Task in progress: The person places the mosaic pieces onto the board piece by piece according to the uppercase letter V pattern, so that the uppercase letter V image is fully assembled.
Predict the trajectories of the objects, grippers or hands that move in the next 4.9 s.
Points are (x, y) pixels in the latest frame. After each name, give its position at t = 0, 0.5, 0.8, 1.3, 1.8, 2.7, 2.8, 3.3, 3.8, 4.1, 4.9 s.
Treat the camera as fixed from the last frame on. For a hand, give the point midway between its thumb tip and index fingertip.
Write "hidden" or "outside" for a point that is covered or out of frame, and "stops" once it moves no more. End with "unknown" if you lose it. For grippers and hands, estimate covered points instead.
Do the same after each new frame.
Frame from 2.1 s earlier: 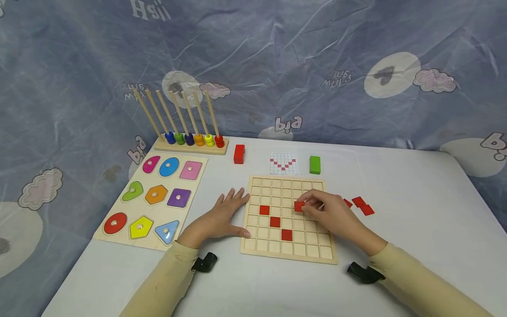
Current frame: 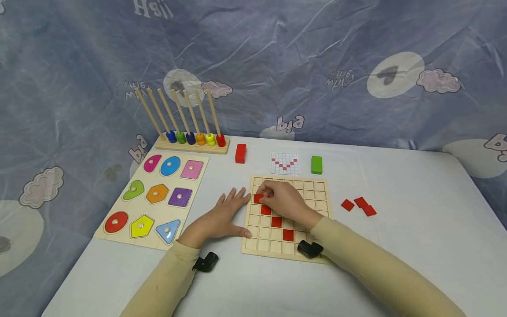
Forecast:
right hand: (265, 198) (262, 199) (262, 199) (262, 199) (263, 198) (275, 202) (278, 203) (295, 209) (314, 212) (327, 211) (352, 205)

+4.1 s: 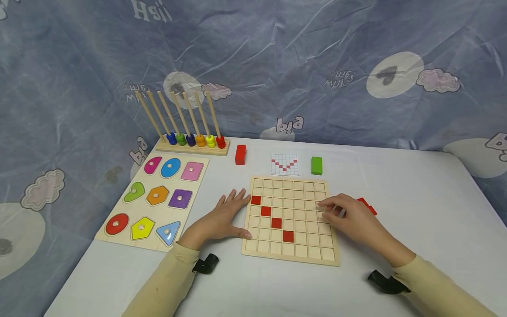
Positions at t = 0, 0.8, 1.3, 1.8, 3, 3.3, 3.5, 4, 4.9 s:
red square mosaic tile: (348, 205) (348, 205) (348, 204) (348, 206) (338, 208) (330, 213) (325, 217) (311, 224) (302, 226)
right hand: (327, 211) (352, 206) (354, 205) (352, 207) (346, 207) (338, 213) (333, 217) (319, 224) (308, 227)

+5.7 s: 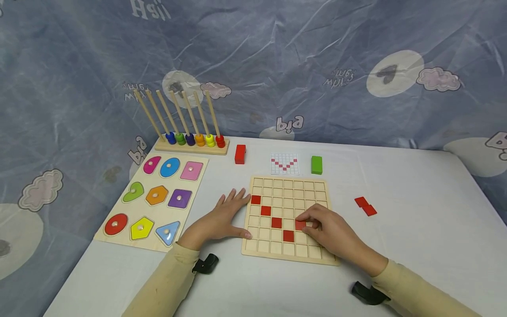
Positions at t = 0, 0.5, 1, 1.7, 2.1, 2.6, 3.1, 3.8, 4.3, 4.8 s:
right hand: (306, 227) (306, 226) (307, 226) (322, 224) (337, 221) (359, 213) (373, 210) stops

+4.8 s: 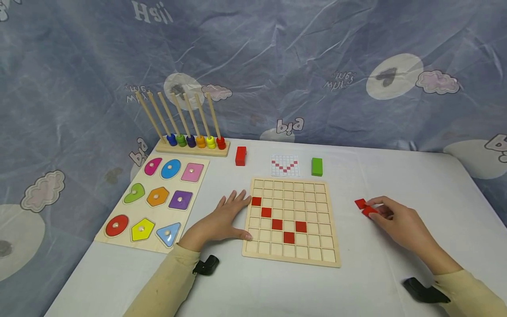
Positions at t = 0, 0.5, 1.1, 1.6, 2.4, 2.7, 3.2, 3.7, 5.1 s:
red square mosaic tile: (369, 211) (363, 211) (347, 213) (330, 216) (315, 216) stops
right hand: (375, 212) (369, 210) (354, 212) (337, 216) (322, 217) (320, 217) (319, 217) (317, 218) (330, 219)

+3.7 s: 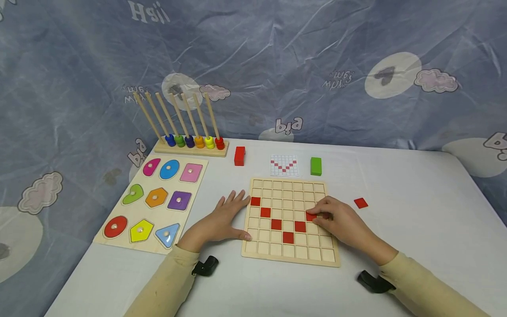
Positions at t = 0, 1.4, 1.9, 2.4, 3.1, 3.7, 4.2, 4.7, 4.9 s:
red square mosaic tile: (360, 203) (360, 203) (360, 203) (361, 202) (361, 202) (359, 203) (357, 205) (354, 205) (350, 205)
right hand: (316, 218) (329, 219) (343, 217) (357, 209) (367, 204) (367, 205) (367, 205) (361, 203) (357, 203)

